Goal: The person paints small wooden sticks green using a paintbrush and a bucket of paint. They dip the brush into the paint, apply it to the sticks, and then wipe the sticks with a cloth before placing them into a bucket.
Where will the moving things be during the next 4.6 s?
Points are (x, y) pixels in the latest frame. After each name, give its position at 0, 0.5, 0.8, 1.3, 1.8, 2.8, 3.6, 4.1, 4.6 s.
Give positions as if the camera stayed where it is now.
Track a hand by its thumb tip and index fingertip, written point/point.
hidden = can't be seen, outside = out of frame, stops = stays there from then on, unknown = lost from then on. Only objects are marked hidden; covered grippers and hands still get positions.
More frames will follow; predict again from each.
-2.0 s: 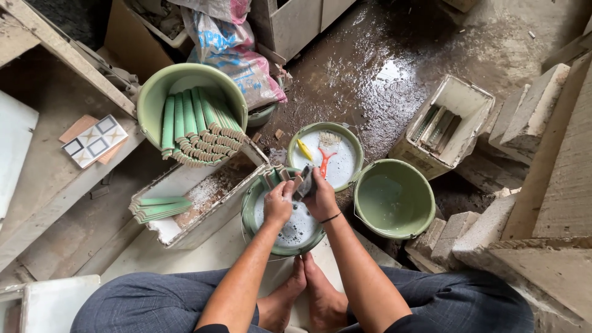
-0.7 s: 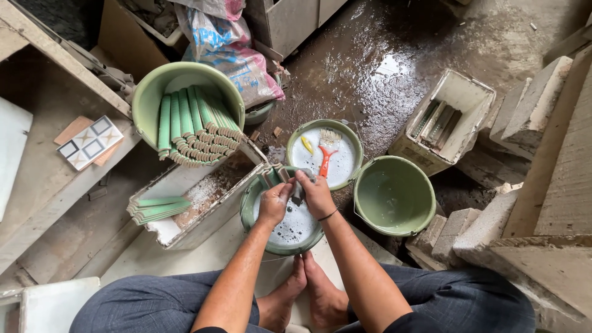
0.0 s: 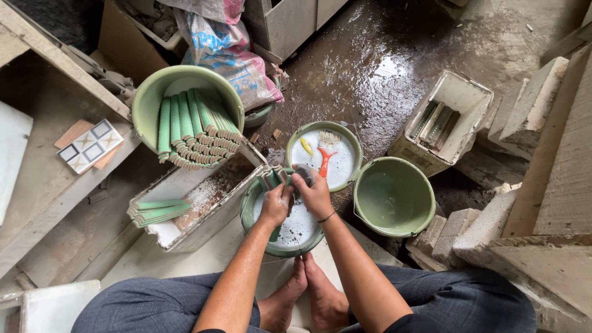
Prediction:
green and tan tile trim strip: (283, 211) (297, 189) (294, 192) (300, 194) (294, 186) (296, 187) (298, 186) (300, 200) (300, 199)
grey scrubbing cloth: (302, 174) (325, 171) (316, 175) (323, 172) (309, 183) (312, 173) (302, 184) (306, 182) (302, 184)
left hand: (289, 180)/(292, 195) (298, 190)/(299, 195) (287, 191)/(297, 196) (296, 192)/(302, 199) (290, 186)/(296, 189) (293, 192)/(300, 207) (293, 198)/(297, 209) (296, 202)/(301, 212) (302, 197)/(301, 214)
right hand: (293, 173)/(295, 166) (315, 168)/(313, 164) (304, 170)/(304, 173) (313, 165)/(312, 170) (296, 177)/(299, 180) (316, 171)/(318, 157) (291, 180)/(299, 170) (303, 173)/(305, 171) (306, 176)/(306, 175)

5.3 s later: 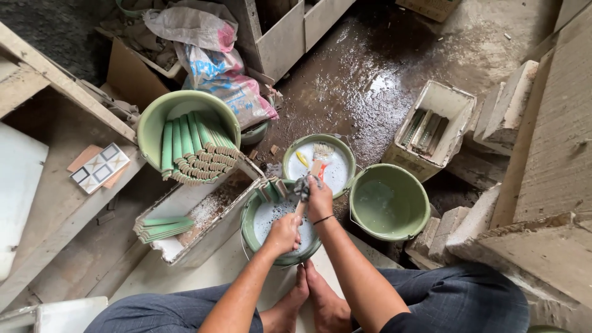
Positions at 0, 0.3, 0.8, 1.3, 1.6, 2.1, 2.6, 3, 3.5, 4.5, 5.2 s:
green and tan tile trim strip: (304, 198) (300, 182) (293, 185) (285, 178) (274, 159) (271, 171) (260, 183) (265, 184) (270, 187) (262, 193) (300, 177)
grey scrubbing cloth: (302, 188) (293, 194) (289, 194) (286, 197) (286, 193) (303, 191) (296, 192) (296, 192) (301, 191) stops
left hand: (297, 217)/(301, 225) (292, 205)/(293, 212) (286, 203)/(285, 211) (292, 162)/(288, 173) (271, 140)/(273, 146) (260, 163)/(266, 172) (263, 175)/(272, 176) (263, 177)/(272, 178) (268, 178)/(277, 179) (278, 182)/(284, 179) (290, 201)/(293, 200)
right hand: (307, 176)/(306, 178) (294, 186)/(297, 184) (290, 189)/(289, 190) (283, 191)/(283, 187) (279, 189)/(279, 187) (310, 176)/(305, 181) (296, 182)/(290, 175) (297, 180)/(289, 176) (303, 174)/(294, 178) (308, 174)/(300, 176) (296, 177)/(296, 177)

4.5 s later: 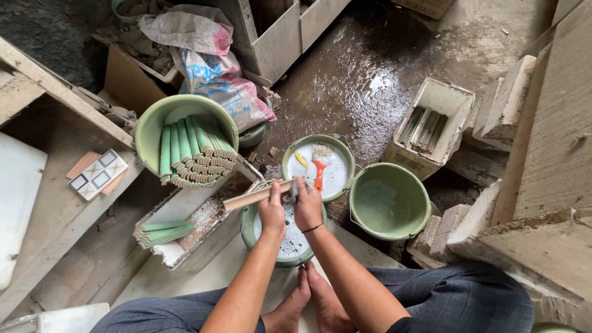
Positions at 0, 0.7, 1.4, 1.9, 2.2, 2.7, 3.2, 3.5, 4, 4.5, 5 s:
green and tan tile trim strip: (261, 195) (299, 178) (302, 210) (306, 208) (304, 206) (292, 194) (285, 189) (264, 171) (257, 173) (269, 183) (265, 181)
grey scrubbing cloth: (294, 191) (298, 188) (306, 187) (306, 188) (304, 189) (293, 192) (289, 197) (285, 204) (292, 193) (298, 195) (294, 197)
left hand: (276, 183)/(282, 181) (289, 202)/(291, 202) (294, 224)/(294, 225) (297, 226)/(297, 225) (299, 215)/(300, 217) (289, 166)/(289, 175) (279, 158)/(282, 169) (252, 147)/(256, 154) (260, 170)/(267, 172) (266, 175)/(272, 178) (263, 173)/(270, 177)
right hand: (306, 175)/(299, 177) (294, 179)/(294, 179) (312, 173)/(309, 172) (319, 173)/(317, 174) (309, 177)/(307, 179) (285, 184)/(286, 191) (279, 190)/(278, 196) (277, 195)/(277, 194) (292, 179)/(284, 179) (305, 177)/(292, 180) (298, 181)/(291, 183)

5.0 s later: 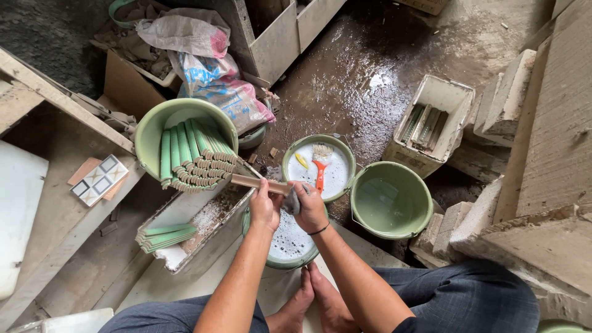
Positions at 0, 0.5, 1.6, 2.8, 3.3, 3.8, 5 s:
green and tan tile trim strip: (264, 184) (264, 177) (267, 188) (325, 169) (378, 194) (385, 188) hidden
grey scrubbing cloth: (292, 200) (288, 210) (290, 190) (284, 228) stops
left hand: (261, 176)/(268, 179) (270, 178)/(276, 188) (260, 176)/(268, 175) (330, 161)/(331, 156) (381, 193)/(387, 190) (383, 188)/(391, 187) (379, 197)/(377, 197)
right hand: (296, 183)/(289, 186) (281, 189)/(280, 197) (290, 188)/(292, 172) (374, 168)/(373, 166) (402, 186)/(396, 188) (409, 165)/(408, 167) (377, 153)/(377, 144)

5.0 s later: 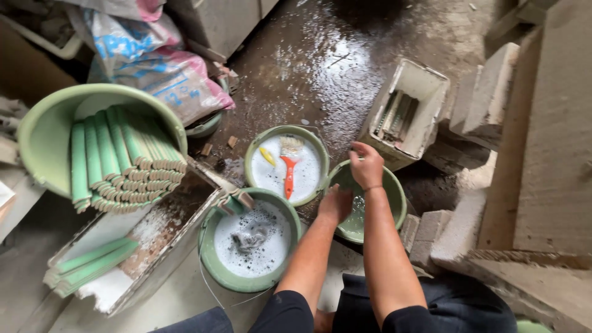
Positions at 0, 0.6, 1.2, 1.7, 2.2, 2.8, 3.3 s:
green and tan tile trim strip: hidden (351, 201) (349, 199) (349, 198) (349, 196) (331, 182) (323, 180)
green bucket of soapy water with paintbrush: (287, 166) (283, 167) (269, 160) (257, 157) stops
green bucket of rinse water: (365, 202) (365, 202) (365, 202) (365, 202) (354, 197) (341, 188) (348, 192)
left hand: (350, 199)/(348, 198) (322, 186)/(322, 183) (306, 179)/(304, 172) (340, 207)/(339, 198) (341, 197)/(341, 199) (334, 187)/(328, 190) (326, 183)/(327, 179)
right hand: (351, 153)/(351, 143) (241, 159)/(242, 161) (226, 144)/(226, 148) (279, 122)/(271, 109) (380, 177)/(385, 168) (373, 166)/(374, 156) (342, 172)/(340, 180)

